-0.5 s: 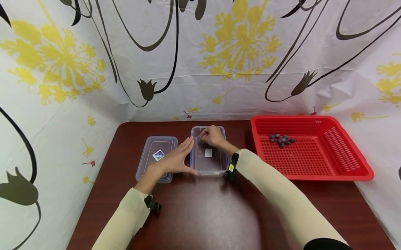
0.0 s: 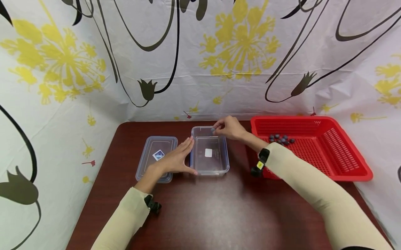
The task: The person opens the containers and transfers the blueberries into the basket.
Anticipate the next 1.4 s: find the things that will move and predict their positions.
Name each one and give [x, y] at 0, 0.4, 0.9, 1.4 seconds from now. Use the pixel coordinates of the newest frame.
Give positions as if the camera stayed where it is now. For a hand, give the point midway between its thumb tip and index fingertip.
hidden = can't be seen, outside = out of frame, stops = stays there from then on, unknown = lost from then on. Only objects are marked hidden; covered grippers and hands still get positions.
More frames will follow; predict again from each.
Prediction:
blueberry: [213, 130] [236, 128] [266, 128] [278, 134]
right hand: [217, 132] [240, 129] [270, 129] [283, 134]

